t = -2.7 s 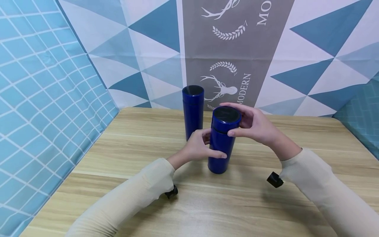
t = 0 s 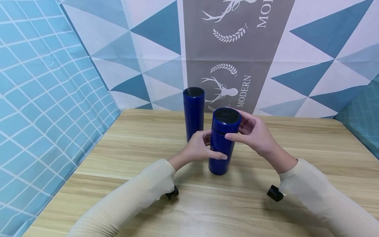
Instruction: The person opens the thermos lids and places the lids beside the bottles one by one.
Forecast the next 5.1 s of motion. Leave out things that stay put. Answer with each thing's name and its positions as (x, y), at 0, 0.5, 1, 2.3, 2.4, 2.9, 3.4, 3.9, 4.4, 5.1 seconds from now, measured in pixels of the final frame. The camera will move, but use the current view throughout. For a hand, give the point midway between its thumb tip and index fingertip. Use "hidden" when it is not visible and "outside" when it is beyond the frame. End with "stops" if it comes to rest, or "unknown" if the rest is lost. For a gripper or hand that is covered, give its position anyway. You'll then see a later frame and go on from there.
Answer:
blue thermos lid with black top: (226, 121) (227, 121) (226, 121) (246, 108) (248, 107) (252, 108) (256, 107) (258, 114) (258, 121) (264, 137)
right hand: (224, 123) (224, 124) (225, 124) (244, 110) (247, 107) (253, 107) (258, 105) (258, 111) (256, 121) (259, 137)

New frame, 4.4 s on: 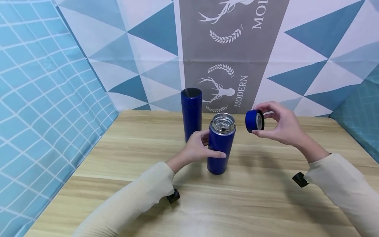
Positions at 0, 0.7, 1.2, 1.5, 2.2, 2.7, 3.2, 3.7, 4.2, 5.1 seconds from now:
blue thermos bottle: (220, 147) (217, 147) (204, 143) (191, 143) (158, 135) (153, 131) stops
blue thermos lid with black top: (255, 121) (262, 136) (267, 143) (269, 146) (272, 148) (271, 147) (270, 146) (269, 147) (269, 147) (273, 149)
left hand: (220, 145) (217, 144) (202, 139) (189, 140) (153, 130) (148, 126) (146, 126) (147, 127) (146, 130) (138, 135)
right hand: (253, 121) (256, 136) (260, 145) (261, 148) (264, 150) (264, 149) (263, 148) (263, 147) (262, 146) (260, 128)

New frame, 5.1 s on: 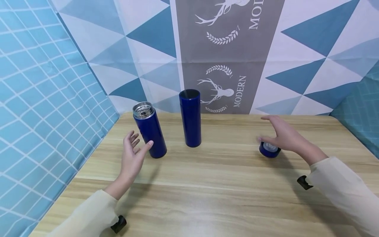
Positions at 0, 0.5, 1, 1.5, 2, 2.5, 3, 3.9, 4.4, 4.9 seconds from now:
blue thermos bottle: (192, 124) (192, 124) (192, 124) (192, 124) (192, 124) (192, 124) (192, 124) (195, 126) (207, 132) (217, 142)
blue thermos lid with black top: (189, 98) (189, 98) (189, 98) (189, 98) (189, 98) (189, 98) (189, 98) (196, 100) (211, 104) (226, 114)
left hand: (137, 136) (151, 147) (173, 145) (182, 130) (184, 120) (188, 120) (191, 122) (194, 124) (206, 130) (217, 142)
right hand: (258, 128) (256, 122) (249, 121) (241, 116) (230, 106) (223, 102) (218, 103) (205, 108) (209, 101) (221, 115)

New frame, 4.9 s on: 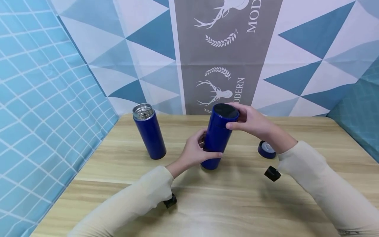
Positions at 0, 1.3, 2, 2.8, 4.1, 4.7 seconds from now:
blue thermos bottle: (216, 143) (224, 161) (223, 161) (221, 160) stops
blue thermos lid with black top: (225, 115) (228, 135) (226, 135) (224, 134) (221, 134) (221, 133)
left hand: (216, 143) (224, 161) (227, 157) (223, 159) stops
right hand: (220, 116) (223, 135) (216, 134) (216, 135) (212, 137) (211, 133)

